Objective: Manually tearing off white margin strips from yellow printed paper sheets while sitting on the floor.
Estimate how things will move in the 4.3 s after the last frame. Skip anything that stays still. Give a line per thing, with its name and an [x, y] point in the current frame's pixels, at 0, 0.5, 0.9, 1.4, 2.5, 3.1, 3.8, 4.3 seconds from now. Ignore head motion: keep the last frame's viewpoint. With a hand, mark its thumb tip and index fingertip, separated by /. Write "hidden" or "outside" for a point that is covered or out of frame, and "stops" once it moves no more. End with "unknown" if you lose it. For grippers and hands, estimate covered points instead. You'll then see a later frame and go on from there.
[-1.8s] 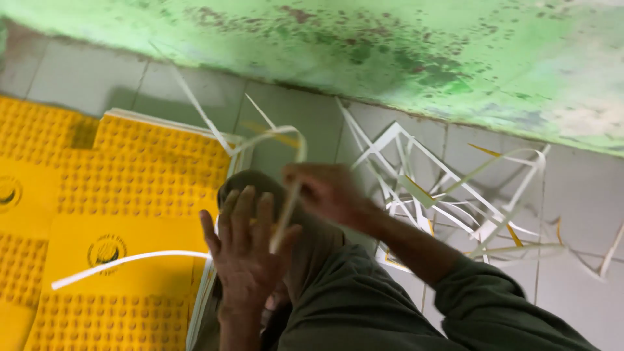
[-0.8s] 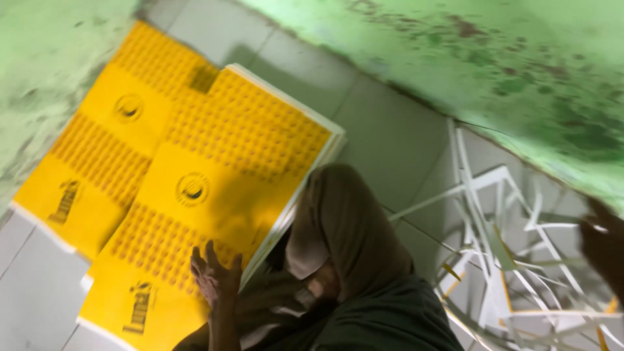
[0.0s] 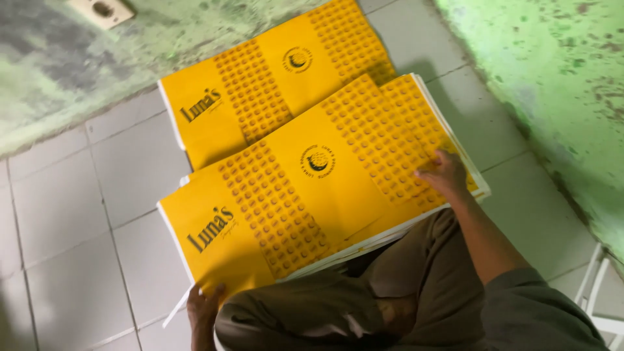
yellow printed paper sheet: [294, 185] [314, 182] [302, 146] [283, 91] [275, 80] stops
left hand: [221, 284]/[202, 279] [215, 281]/[197, 255] [205, 224]/[193, 219] [202, 175]/[197, 165] [204, 190]/[186, 186] [225, 250]/[204, 256] [221, 249]/[204, 247] [225, 249]/[210, 251]
right hand: [416, 171]/[434, 152] [444, 178]/[454, 180] [443, 131]/[448, 122] [416, 72]/[418, 67] [426, 97]/[432, 88] [449, 189]/[463, 177] [447, 185]/[474, 166] [451, 179]/[474, 166]

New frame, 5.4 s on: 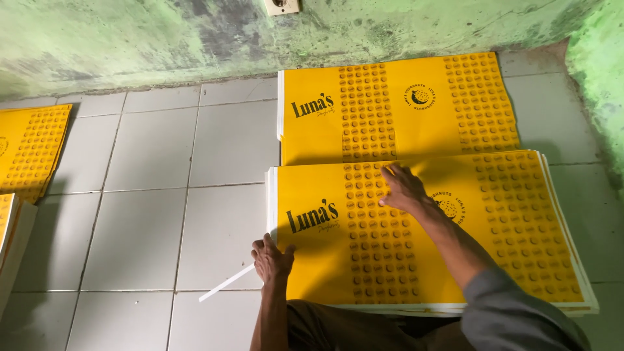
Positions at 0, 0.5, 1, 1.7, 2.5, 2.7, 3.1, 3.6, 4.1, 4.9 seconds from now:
yellow printed paper sheet: [419, 232] [419, 232] [414, 229] [433, 258] [411, 250] [411, 254] [412, 253] [417, 247] [416, 232] [417, 228]
white paper margin strip: hidden hidden hidden hidden hidden hidden hidden hidden [277, 210] [259, 216]
left hand: [292, 247]/[269, 237] [290, 247]/[267, 236] [260, 186]/[259, 183] [285, 215]/[293, 235] [273, 196]/[280, 209] [272, 197]/[279, 212] [265, 199]/[276, 213] [278, 232]/[280, 238] [271, 253]/[280, 261] [260, 236]/[271, 238]
right hand: [383, 203]/[383, 170] [374, 193]/[374, 162] [394, 173]/[397, 173] [340, 229]/[337, 208] [286, 232]/[299, 166] [301, 202]/[319, 138] [317, 197]/[325, 203] [319, 181]/[329, 191] [319, 165]/[326, 174] [321, 162]/[329, 170]

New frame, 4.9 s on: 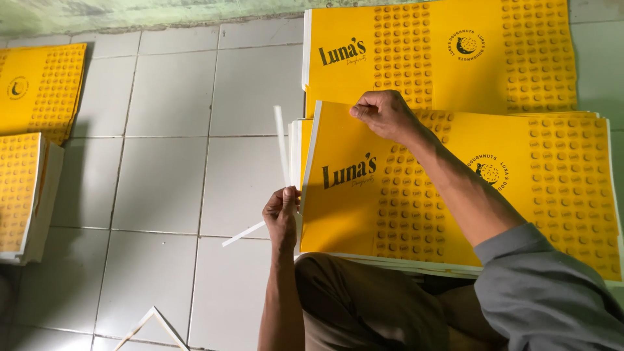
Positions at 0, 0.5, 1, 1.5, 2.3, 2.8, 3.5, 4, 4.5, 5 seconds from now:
yellow printed paper sheet: [456, 187] [444, 188] [447, 188] [446, 187] [442, 186] [442, 189] [448, 191] [445, 193] [462, 195] [464, 204]
white paper margin strip: [285, 166] [289, 188] [292, 183] [290, 182] [291, 183] [291, 180] [285, 196] [291, 209] [310, 213] [324, 216]
left hand: [286, 186]/[297, 190] [296, 217]/[296, 222] [300, 212]/[299, 218] [297, 213]/[297, 219] [296, 216]/[296, 223] [297, 216]/[296, 227] [296, 212]/[295, 221] [296, 246]/[289, 249] [311, 239]/[308, 239] [312, 249]/[321, 238]
right hand: [355, 111]/[363, 121] [337, 229]/[327, 193] [341, 221]/[334, 205] [339, 229]/[334, 205] [363, 183]/[365, 172] [418, 137]/[439, 113] [381, 217]/[384, 184] [385, 264]/[382, 233] [330, 251]/[331, 240] [328, 252]/[336, 255]

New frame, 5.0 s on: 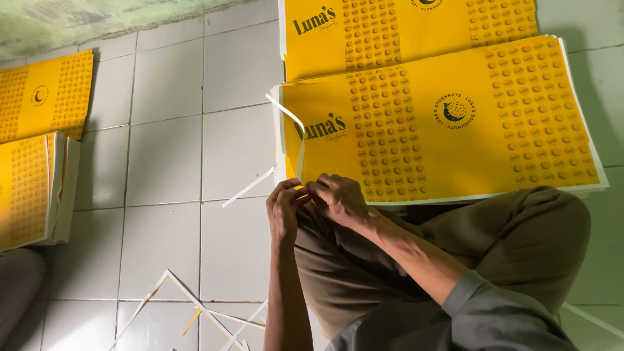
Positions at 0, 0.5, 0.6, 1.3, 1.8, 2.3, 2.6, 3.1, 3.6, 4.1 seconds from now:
yellow printed paper sheet: [424, 127] [423, 123] [422, 122] [428, 125] [427, 123] [432, 123] [425, 126] [429, 127] [438, 131] [442, 127]
white paper margin strip: [300, 161] [301, 169] [302, 170] [308, 220] [312, 209] [338, 207] [340, 223] [337, 222] [363, 242] [388, 213]
left hand: [292, 190]/[301, 182] [302, 184]/[302, 183] [302, 186]/[302, 183] [325, 195]/[305, 186] [340, 193]/[315, 185] [343, 187]/[349, 206] [338, 196]/[344, 202] [331, 191]/[342, 189] [403, 191]/[421, 190] [412, 210]/[419, 193]
right hand: [309, 193]/[316, 195] [315, 194]/[316, 200] [315, 195]/[317, 203] [369, 203]/[365, 209] [354, 203]/[355, 212] [368, 201]/[368, 207] [384, 202]/[388, 207] [415, 194]/[418, 201] [413, 192]/[420, 188] [426, 192]/[430, 189]

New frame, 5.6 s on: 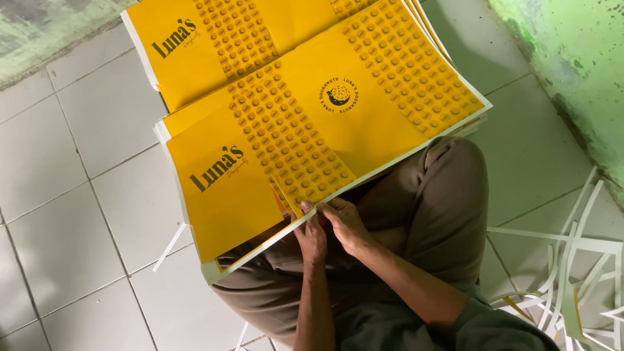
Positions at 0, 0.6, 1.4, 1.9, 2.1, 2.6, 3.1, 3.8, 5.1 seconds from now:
yellow printed paper sheet: [312, 127] [310, 129] [299, 134] [296, 136] [292, 139] [288, 143] [283, 137] [287, 126] [285, 138]
white paper margin strip: [293, 226] [294, 224] [311, 209] [313, 208] [321, 199] [316, 202] [333, 175] [319, 180] [325, 205]
left hand: [314, 201]/[298, 192] [315, 201]/[301, 193] [296, 182]/[301, 185] [308, 168]/[310, 174] [301, 178]/[301, 178] [328, 199]/[321, 180] [324, 158]/[305, 160] [356, 150]/[352, 153] [397, 158]/[380, 156]
right hand: [310, 201]/[313, 212] [306, 197]/[310, 207] [332, 183]/[336, 189] [324, 186]/[327, 190] [350, 173]/[355, 183] [340, 179]/[346, 184] [372, 154]/[374, 162] [356, 166]/[356, 166] [412, 161]/[412, 161]

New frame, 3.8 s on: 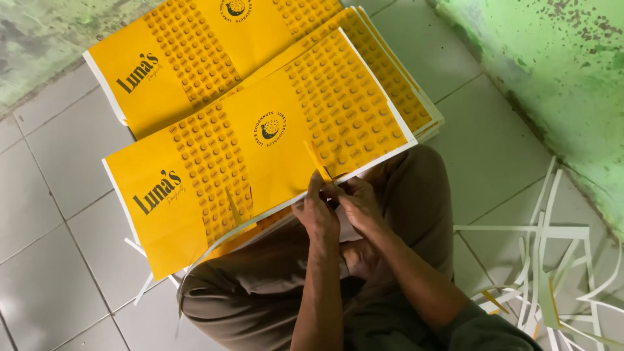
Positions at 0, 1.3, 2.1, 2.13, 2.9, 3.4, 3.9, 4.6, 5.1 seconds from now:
yellow printed paper sheet: [249, 156] [245, 169] [240, 169] [240, 170] [254, 173] [257, 174] [275, 173] stops
white paper margin strip: [288, 204] [292, 230] [293, 230] [293, 231] [296, 236] [301, 241] [313, 249] [315, 246] [317, 245]
left hand: [318, 173]/[315, 175] [356, 177]/[343, 175] [366, 176]/[358, 175] [366, 177]/[358, 175] [372, 180]/[366, 180] [369, 195]/[376, 198] [409, 176]/[392, 153] [419, 169]/[390, 151] [419, 168]/[391, 151]
right hand: [322, 187]/[323, 186] [371, 179]/[372, 178] [391, 177]/[392, 174] [391, 177]/[392, 172] [380, 151]/[379, 148] [391, 161]/[391, 158] [422, 174]/[422, 173] [425, 169]/[423, 168] [425, 156]/[425, 167]

